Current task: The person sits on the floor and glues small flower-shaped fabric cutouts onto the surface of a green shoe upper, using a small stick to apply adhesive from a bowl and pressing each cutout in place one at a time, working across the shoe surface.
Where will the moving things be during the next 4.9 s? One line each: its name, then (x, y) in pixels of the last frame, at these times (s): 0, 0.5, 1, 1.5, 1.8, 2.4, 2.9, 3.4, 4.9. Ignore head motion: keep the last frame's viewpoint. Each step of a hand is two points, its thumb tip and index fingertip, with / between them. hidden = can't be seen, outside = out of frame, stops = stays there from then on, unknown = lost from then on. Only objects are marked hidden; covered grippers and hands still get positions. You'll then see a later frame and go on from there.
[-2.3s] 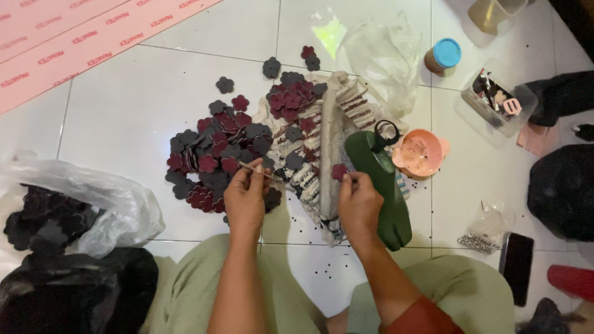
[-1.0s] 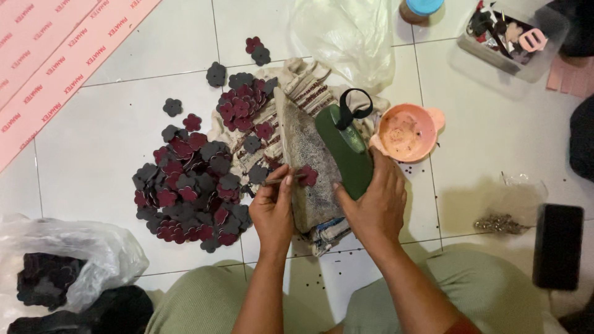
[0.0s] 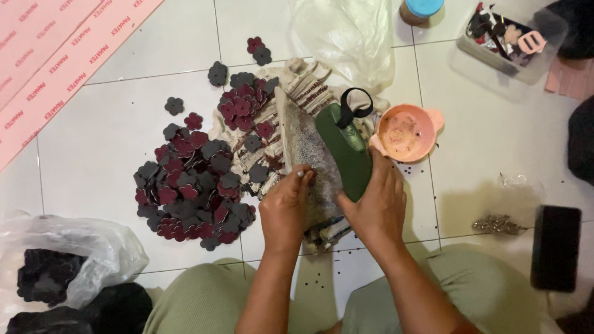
green shoe last with black strap: (346, 152) (522, 244) (415, 140) (423, 147) (349, 168) (356, 185) (355, 170) (366, 160) (373, 213)
thin metal punch stick: (302, 173) (318, 162) (323, 156) (326, 157) (314, 158) (291, 159) (244, 213) (227, 185) (253, 183)
left hand: (308, 175)/(305, 170) (312, 174)/(314, 157) (323, 166)/(320, 154) (320, 169)/(322, 153) (318, 170)/(320, 162) (300, 155)/(304, 151) (240, 212)/(248, 199) (223, 185)/(228, 174) (248, 182)/(250, 172)
right hand: (341, 195)/(378, 149) (359, 228)/(400, 159) (376, 225)/(417, 159) (395, 236)/(421, 177) (355, 222)/(383, 163) (362, 228)/(385, 180) (353, 203)/(396, 160) (326, 168)/(329, 155) (329, 150)/(319, 118)

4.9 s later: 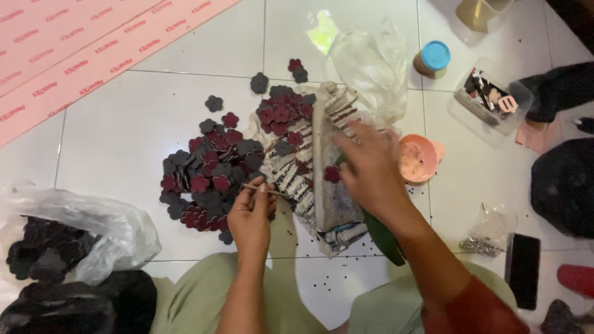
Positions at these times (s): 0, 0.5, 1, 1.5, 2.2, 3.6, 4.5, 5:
green shoe last with black strap: (381, 227) (379, 172) (359, 172) (358, 174) (361, 188) (372, 190) (367, 191) (371, 178)
thin metal punch stick: (265, 190) (291, 180) (295, 178) (310, 179) hidden (331, 168) (257, 214) (213, 189)
left hand: (261, 189)/(263, 180) (292, 178)/(288, 165) (298, 179)/(295, 171) (317, 180)/(315, 174) (321, 188)/(324, 182) (329, 173)/(329, 167) (255, 214)/(258, 204) (211, 188)/(209, 178)
right hand: (346, 168)/(342, 139) (369, 204)/(399, 175) (353, 207)/(383, 175) (353, 209)/(380, 173) (357, 233)/(383, 190) (369, 228)/(396, 189) (353, 204)/(392, 174) (343, 177)/(331, 157)

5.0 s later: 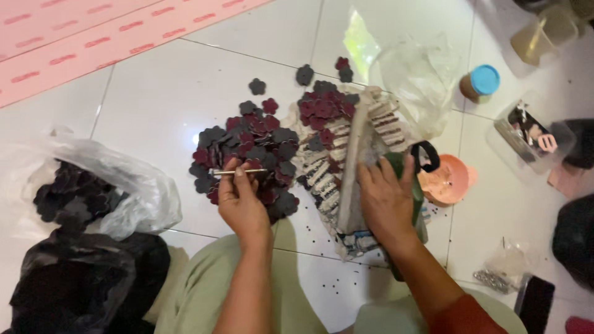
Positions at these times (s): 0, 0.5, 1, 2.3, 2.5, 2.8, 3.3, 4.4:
green shoe last with black strap: (408, 190) (400, 179) (400, 179) (400, 179) (400, 179) (400, 179) (400, 179) (407, 192)
thin metal punch stick: (239, 172) (245, 170) (252, 170) (258, 177) (260, 179) (260, 180) (260, 177) (321, 179)
maroon flower cutout: hidden hidden hidden hidden hidden (322, 107) (335, 171) (416, 160)
left hand: (238, 171)/(237, 160) (242, 168)/(241, 157) (246, 166)/(245, 157) (251, 176)/(254, 166) (253, 177)/(256, 167) (253, 177)/(256, 167) (254, 175)/(258, 166) (323, 182)/(324, 172)
right hand: (369, 185)/(361, 162) (334, 150)/(341, 129) (291, 178)/(292, 158) (325, 111)/(322, 102) (325, 117)/(323, 107) (329, 116)/(325, 114) (347, 180)/(354, 180) (367, 209)/(406, 179)

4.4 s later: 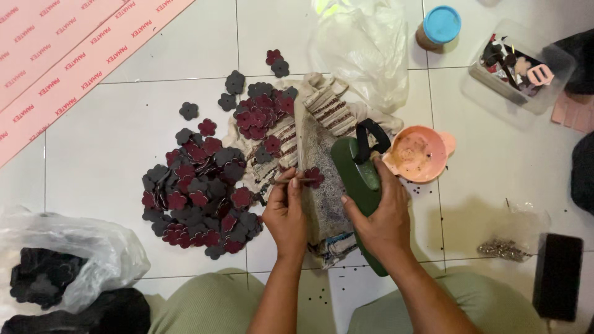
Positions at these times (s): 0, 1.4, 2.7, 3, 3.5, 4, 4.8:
green shoe last with black strap: (358, 186) (358, 186) (357, 186) (357, 185) (357, 183) (357, 184) (380, 182)
thin metal punch stick: (292, 180) (288, 174) (289, 152) (279, 161) (293, 162) (297, 164) (321, 149)
left hand: (294, 182)/(294, 171) (291, 178)/(291, 171) (293, 157)/(288, 145) (280, 164)/(277, 158) (295, 165)/(294, 159) (299, 166)/(299, 159) (312, 165)/(319, 144)
right hand: (346, 200)/(379, 158) (341, 199)/(373, 161) (340, 200)/(371, 163) (340, 202)/(370, 164) (340, 201)/(372, 163) (339, 202)/(371, 165) (373, 226)/(409, 173)

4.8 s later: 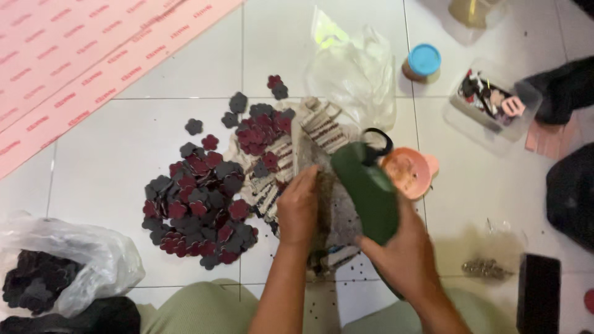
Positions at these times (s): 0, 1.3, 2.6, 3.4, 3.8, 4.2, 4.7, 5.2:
green shoe last with black strap: (369, 199) (431, 167) (374, 184) (349, 181) stops
thin metal punch stick: (316, 169) (323, 164) (309, 171) (218, 176) (228, 183) (277, 182) (288, 191) (285, 177)
maroon flower cutout: hidden hidden hidden hidden hidden (284, 172) (308, 184) (308, 184)
left hand: (308, 183)/(315, 164) (318, 173)/(323, 153) (311, 178)/(305, 167) (223, 180)/(217, 177) (232, 189)/(224, 178) (280, 184)/(278, 171) (303, 200)/(289, 179) (284, 178)/(285, 171)
right hand: (365, 243)/(398, 193) (400, 245)/(427, 183) (357, 214)/(388, 175) (345, 213)/(374, 168) (344, 214)/(372, 169) (341, 215)/(367, 170) stops

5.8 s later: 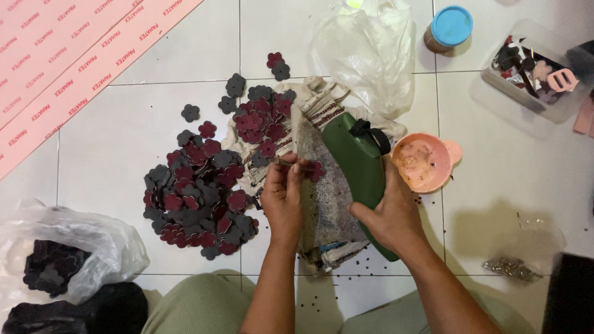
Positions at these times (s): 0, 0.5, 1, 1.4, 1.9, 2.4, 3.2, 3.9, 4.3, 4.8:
green shoe last with black strap: (356, 167) (357, 166) (363, 178) (540, 212) (497, 154) (382, 172) (390, 164) (363, 167) (362, 164) (359, 164)
thin metal punch stick: (291, 164) (310, 163) (320, 156) (329, 150) (327, 149) (325, 156) (318, 161) (238, 162) (277, 167) (271, 155)
maroon flower cutout: (315, 171) (315, 171) hidden hidden hidden hidden (324, 162) hidden hidden hidden
maroon flower cutout: hidden hidden hidden hidden hidden hidden hidden hidden (300, 161) (313, 164)
left hand: (296, 166)/(297, 158) (315, 173)/(313, 160) (318, 175)/(325, 153) (328, 158)/(328, 139) (327, 157)/(327, 137) (328, 155)/(323, 138) (320, 167)/(313, 151) (243, 166)/(234, 158) (292, 162)/(288, 162) (285, 152)/(288, 149)
right hand: (356, 209)/(385, 160) (364, 214)/(392, 165) (375, 237)/(403, 176) (413, 279)/(392, 224) (393, 248)/(434, 170) (372, 219)/(409, 159) (377, 204)/(403, 158) (360, 203)/(390, 150) (359, 203)/(391, 150) (356, 203)/(385, 150)

